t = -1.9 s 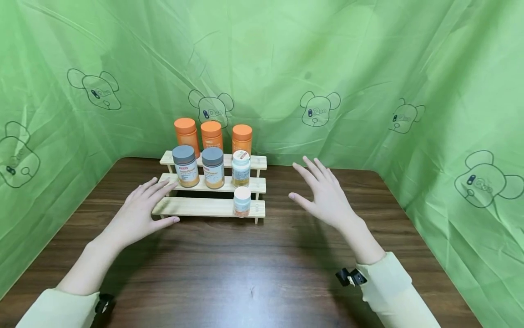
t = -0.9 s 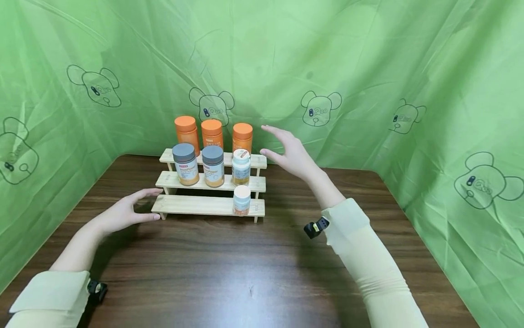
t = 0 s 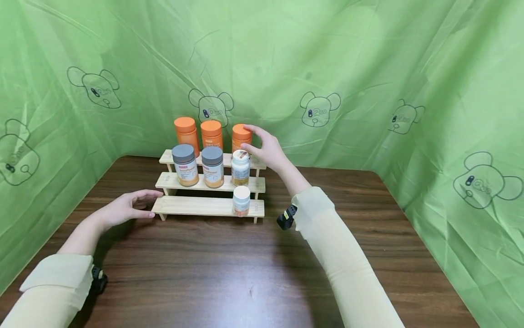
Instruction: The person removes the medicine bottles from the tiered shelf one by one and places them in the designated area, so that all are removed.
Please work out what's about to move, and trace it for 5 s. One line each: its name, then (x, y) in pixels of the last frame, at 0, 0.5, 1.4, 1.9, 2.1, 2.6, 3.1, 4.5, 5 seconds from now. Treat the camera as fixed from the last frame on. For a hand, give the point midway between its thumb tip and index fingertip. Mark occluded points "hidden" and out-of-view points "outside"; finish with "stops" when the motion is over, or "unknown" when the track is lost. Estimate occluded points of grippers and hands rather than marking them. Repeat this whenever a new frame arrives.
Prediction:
orange medicine bottle: (242, 139) (241, 139) (258, 142) (273, 144) (279, 146) (287, 153) (296, 161) (294, 172) (295, 172)
right hand: (240, 134) (239, 132) (258, 128) (276, 130) (282, 132) (291, 141) (300, 152) (297, 165) (299, 160)

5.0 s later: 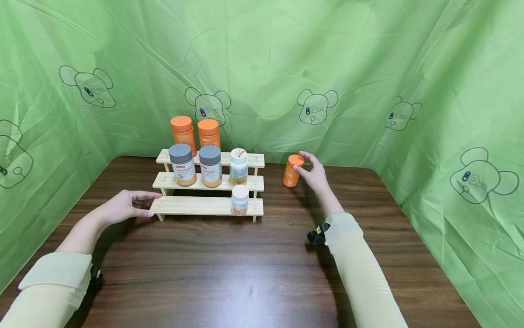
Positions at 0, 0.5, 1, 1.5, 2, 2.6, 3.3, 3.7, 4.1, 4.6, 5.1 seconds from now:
orange medicine bottle: (209, 136) (209, 136) (209, 136) (209, 136) (209, 136) (209, 136) (209, 136) (209, 136) (209, 135) (219, 131) (237, 123)
right hand: (297, 158) (294, 147) (286, 133) (268, 122) (243, 116) (220, 119) (209, 128) (206, 127) (205, 125) (215, 116) (235, 106)

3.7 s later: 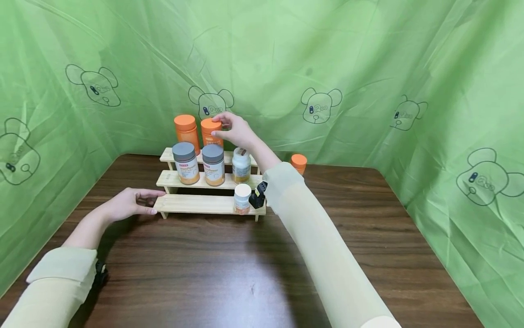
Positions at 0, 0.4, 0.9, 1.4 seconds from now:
orange medicine bottle: (212, 135) (212, 134) (222, 130) (239, 122)
right hand: (209, 126) (208, 123) (218, 115) (238, 105)

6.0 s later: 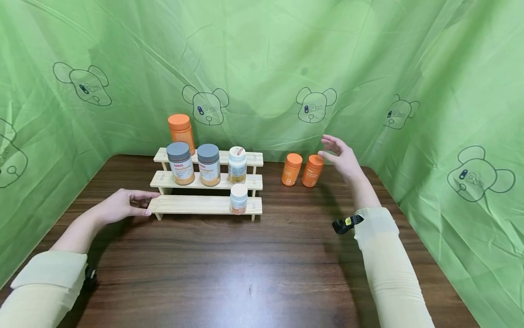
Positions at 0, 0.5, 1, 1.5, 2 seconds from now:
right hand: (321, 143) (310, 129) (295, 115) (268, 107) (229, 108)

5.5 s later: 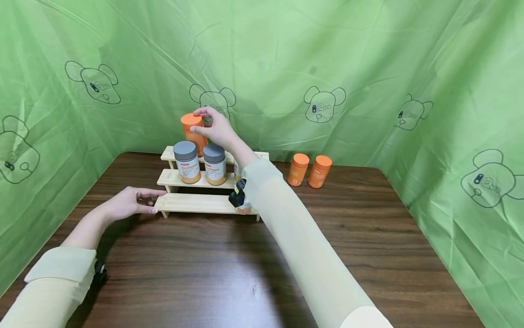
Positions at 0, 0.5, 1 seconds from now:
orange medicine bottle: (194, 131) (199, 124) (206, 115)
right hand: (189, 120) (195, 111) (202, 99)

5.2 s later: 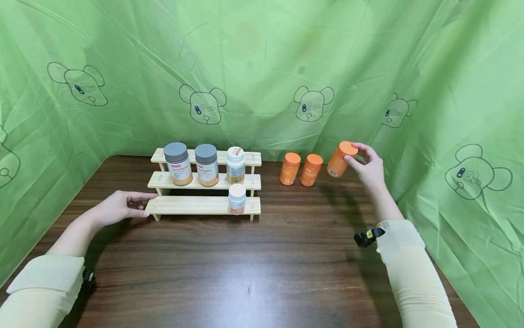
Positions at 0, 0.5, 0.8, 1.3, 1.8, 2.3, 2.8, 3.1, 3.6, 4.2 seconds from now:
orange medicine bottle: (341, 159) (336, 167) (332, 171) stops
right hand: (350, 150) (345, 160) (341, 163) (340, 165) (339, 164) (339, 164) (341, 157) (339, 153) (327, 148) (304, 143)

